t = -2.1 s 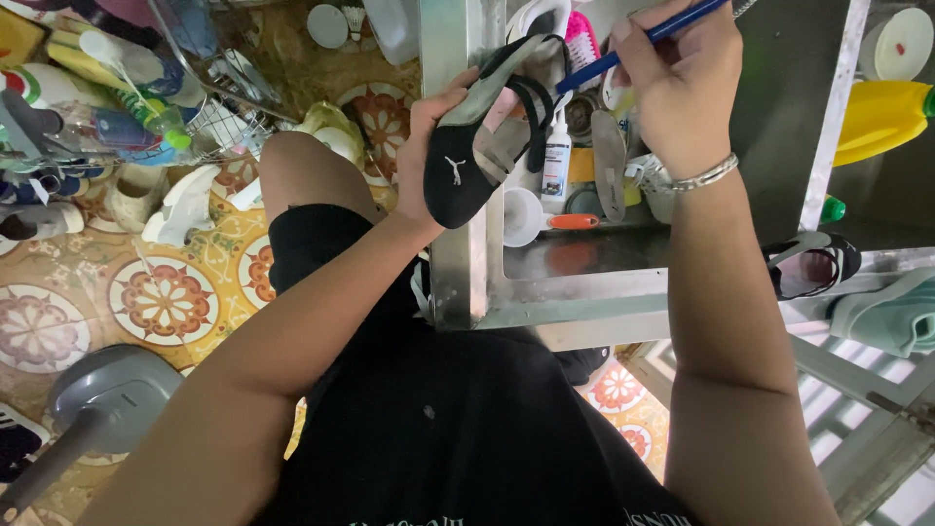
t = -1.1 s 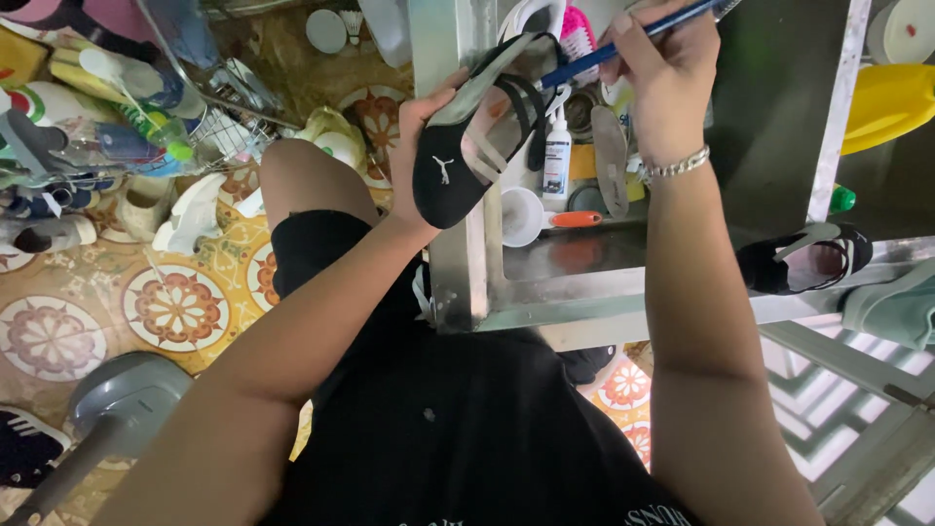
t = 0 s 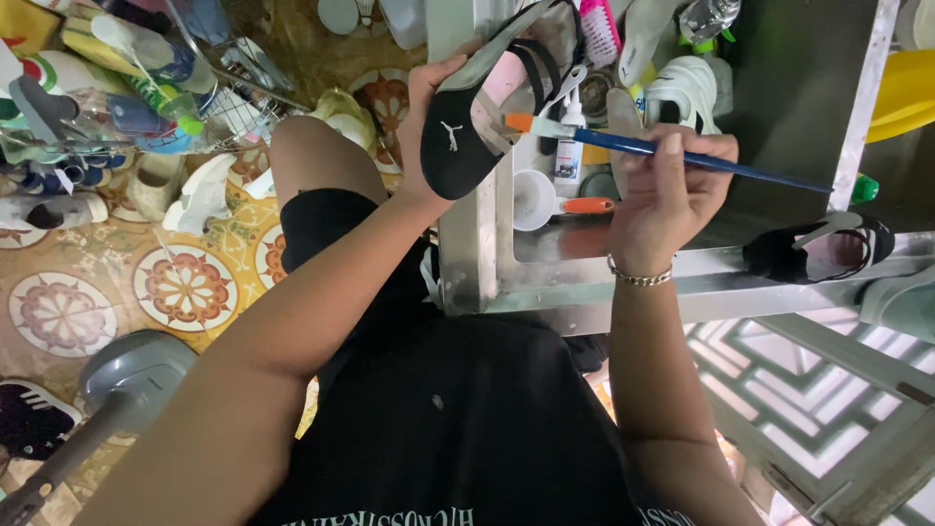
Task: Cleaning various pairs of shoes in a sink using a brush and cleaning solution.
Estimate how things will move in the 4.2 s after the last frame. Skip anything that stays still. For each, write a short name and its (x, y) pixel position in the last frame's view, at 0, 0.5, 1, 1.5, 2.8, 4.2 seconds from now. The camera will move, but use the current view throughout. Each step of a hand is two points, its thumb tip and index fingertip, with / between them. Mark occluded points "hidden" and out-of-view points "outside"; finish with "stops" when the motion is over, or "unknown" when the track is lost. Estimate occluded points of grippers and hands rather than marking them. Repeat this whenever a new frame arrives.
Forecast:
black Puma strap shoe: (494, 99) (493, 101) (497, 102) (483, 128) outside outside
blue paintbrush: (657, 150) (661, 154) (666, 162) outside outside outside
left hand: (509, 121)/(468, 69) (516, 122)/(469, 65) (511, 121)/(472, 69) (505, 182)/(515, 136) (680, 336)/(760, 257) (682, 349)/(774, 283)
right hand: (671, 138)/(686, 143) (679, 138)/(692, 144) (670, 148)/(687, 153) (904, 378)/outside outside outside

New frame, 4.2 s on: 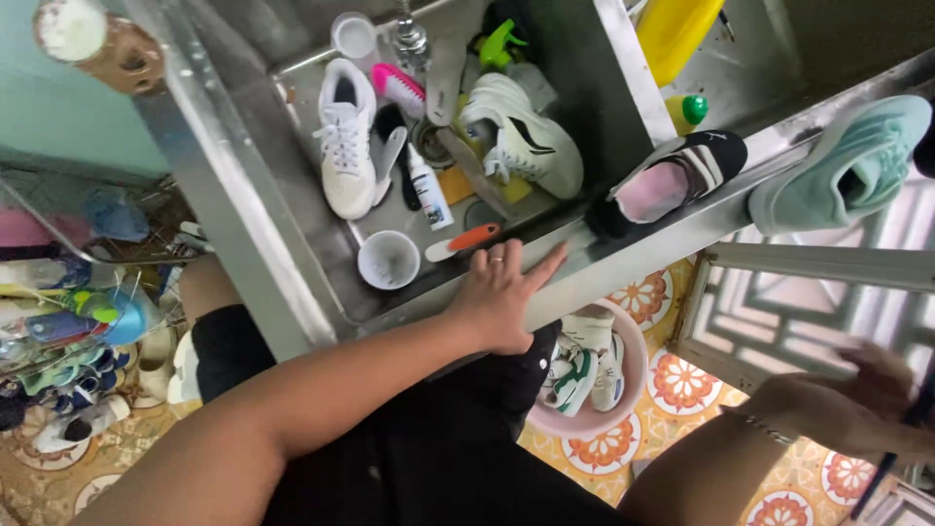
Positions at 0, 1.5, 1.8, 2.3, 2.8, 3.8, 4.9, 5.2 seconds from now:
blue paintbrush: (894, 453) (361, 139) (361, 139) (361, 139) (361, 139) (361, 139) hidden hidden
grey Ortholite insole: (470, 168) (428, 162) (417, 174) (373, 202) (310, 200) (383, 253) (465, 266) (463, 270)
orange-handled scrub brush: (463, 241) (463, 241) (463, 241) (463, 241) (456, 238) hidden (452, 289) (453, 290)
left hand: (523, 333)/(559, 237) (334, 224)/(339, 197) (353, 231)/(369, 213) (308, 258)/(323, 228) (260, 261)/(258, 213) (291, 308)/(274, 264) (393, 328)/(404, 296) (384, 318)/(408, 306)
right hand: outside (415, 165)/(412, 159) (389, 188)/(385, 160) (418, 132)/(414, 121) (455, 243)/(460, 224) (397, 251)/(387, 234) (441, 294)/(456, 284) (442, 290)/(459, 287)

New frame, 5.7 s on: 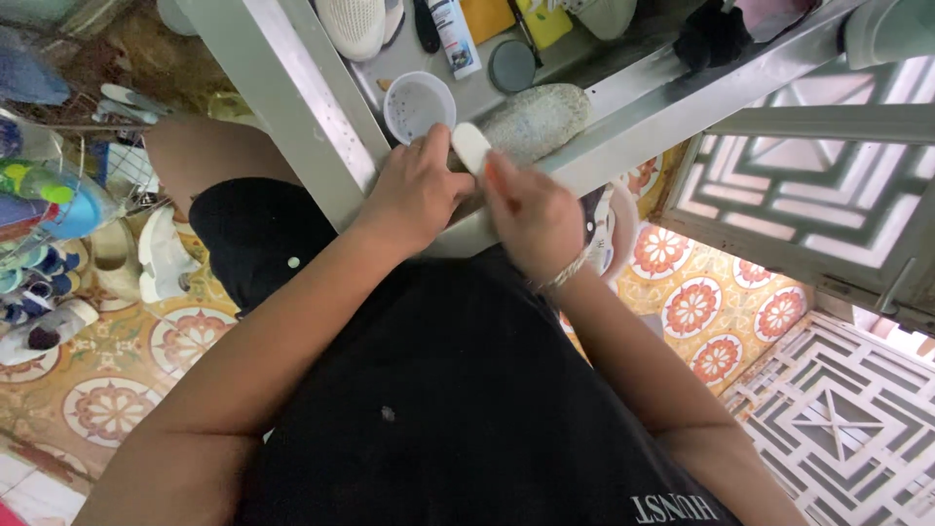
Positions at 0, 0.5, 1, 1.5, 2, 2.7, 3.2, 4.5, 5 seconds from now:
grey Ortholite insole: (519, 134) (510, 145) (529, 127) (514, 119) (514, 123) (505, 134) (440, 135) (343, 89) (441, 137)
orange-handled scrub brush: (488, 167) (595, 133) (507, 195) (508, 192) (536, 153) (557, 130) (607, 54) hidden (594, 53)
left hand: (466, 187)/(478, 185) (476, 192)/(484, 170) (475, 202)/(486, 141) (467, 193)/(481, 132) (469, 193)/(479, 132) (468, 194)/(480, 132) (444, 168)/(441, 121) (361, 201)/(331, 115) (418, 211)/(425, 116)
right hand: (505, 167)/(512, 150) (564, 136)/(578, 133) (507, 196)/(516, 177) (504, 202)/(511, 179) (516, 169)/(524, 148) (538, 158)/(546, 139) (609, 66)/(598, 98) (426, 124)/(414, 117) (583, 64)/(590, 49)

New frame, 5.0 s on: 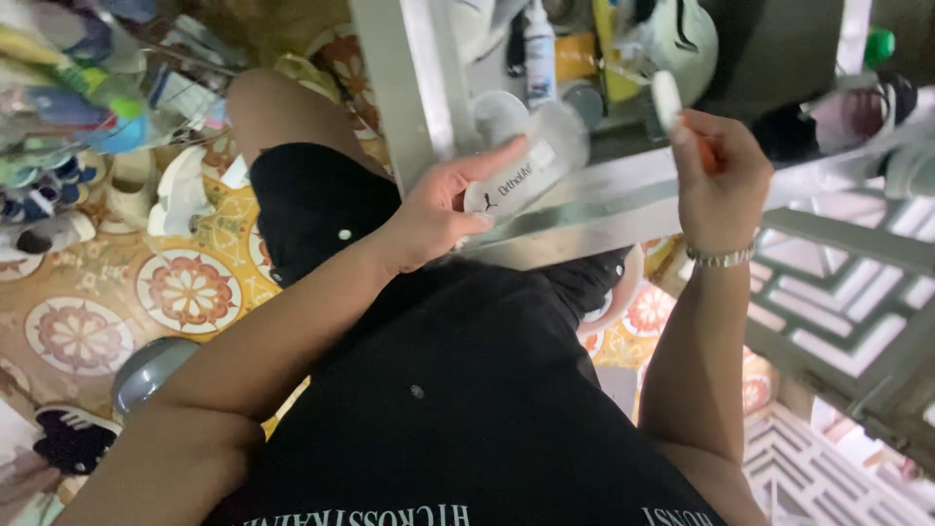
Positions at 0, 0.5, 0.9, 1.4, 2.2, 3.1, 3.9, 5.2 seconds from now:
grey Ortholite insole: (529, 164) (608, 168) (622, 170) (620, 185) (599, 180) (622, 178) (625, 182) (640, 171)
orange-handled scrub brush: (690, 131) (640, 206) (615, 210) (701, 189) outside (721, 174) (693, 187) (625, 199)
left hand: (486, 223)/(521, 141) (558, 220)/(579, 188) (550, 214)/(583, 209) (542, 211)/(589, 219) (552, 221)/(579, 210) (547, 208)/(594, 211) (559, 202)/(602, 206) (563, 210)/(603, 207)
right hand: (670, 136)/(678, 125) (623, 209)/(642, 199) (618, 209)/(635, 196) (673, 189)/(688, 186) outside (711, 168)/(721, 165) (654, 194)/(678, 189) (645, 193)/(665, 188)

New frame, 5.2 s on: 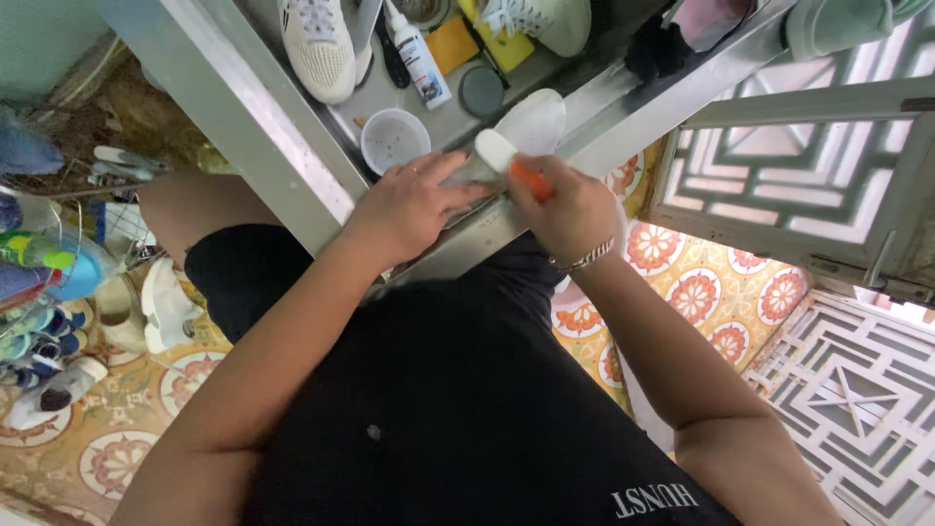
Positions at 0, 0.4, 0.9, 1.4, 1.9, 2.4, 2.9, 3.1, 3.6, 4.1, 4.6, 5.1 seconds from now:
grey Ortholite insole: (514, 140) (504, 157) (508, 141) (509, 141) (500, 146) (499, 148) (504, 145) (491, 147) (491, 142) (493, 142) (483, 144) (485, 143)
orange-handled scrub brush: (519, 171) (570, 125) (526, 156) (526, 165) (577, 130) (546, 160) (509, 188) (543, 148) (492, 195) (495, 184) (525, 155) (484, 191)
left hand: (459, 207)/(495, 189) (461, 206)/(496, 188) (456, 206)/(494, 191) (460, 207)/(494, 190) (462, 204)/(489, 184) (460, 207)/(472, 152) (464, 212)/(473, 143) (456, 228)/(473, 142) (452, 233)/(465, 138) (451, 233)/(462, 134) stops
right hand: (532, 158)/(552, 145) (541, 138)/(563, 127) (530, 145)/(551, 133) (533, 156)/(554, 144) (556, 157)/(567, 137) (541, 176)/(542, 154) (511, 185)/(518, 166) (515, 173)/(523, 156) (492, 192)/(500, 175) (489, 191)/(501, 174) (493, 178)/(507, 165) (480, 191)/(492, 174)

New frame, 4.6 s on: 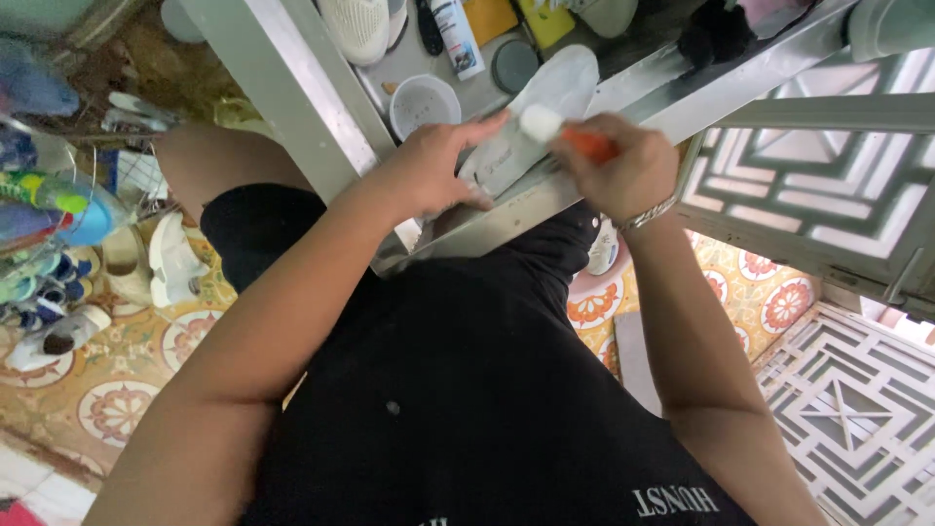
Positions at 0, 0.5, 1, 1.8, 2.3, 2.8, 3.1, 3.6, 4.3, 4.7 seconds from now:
grey Ortholite insole: (529, 123) (530, 122) (530, 123) (527, 123) (589, 54) (548, 64) (555, 61) (547, 55) (590, 100) (537, 121)
orange-handled scrub brush: (573, 137) (525, 171) (547, 158) (607, 116) (624, 107) (641, 105) (613, 84) (621, 89) (638, 81) (805, 45)
left hand: (482, 210)/(507, 108) (484, 211)/(504, 107) (484, 211)/(507, 105) (480, 209)/(509, 106) (495, 150)/(505, 112) (511, 69)/(513, 49) (504, 95)/(505, 91) (543, 75)/(547, 47) (561, 117)/(556, 29) (518, 107)/(496, 118)
right hand: (536, 159)/(551, 147) (521, 171)/(535, 155) (537, 163)/(551, 146) (571, 137)/(590, 123) (610, 102)/(633, 103) (622, 98)/(644, 97) (596, 88)/(632, 76) (604, 92)/(631, 98) (588, 109)/(596, 85) (755, 40)/(763, 58)

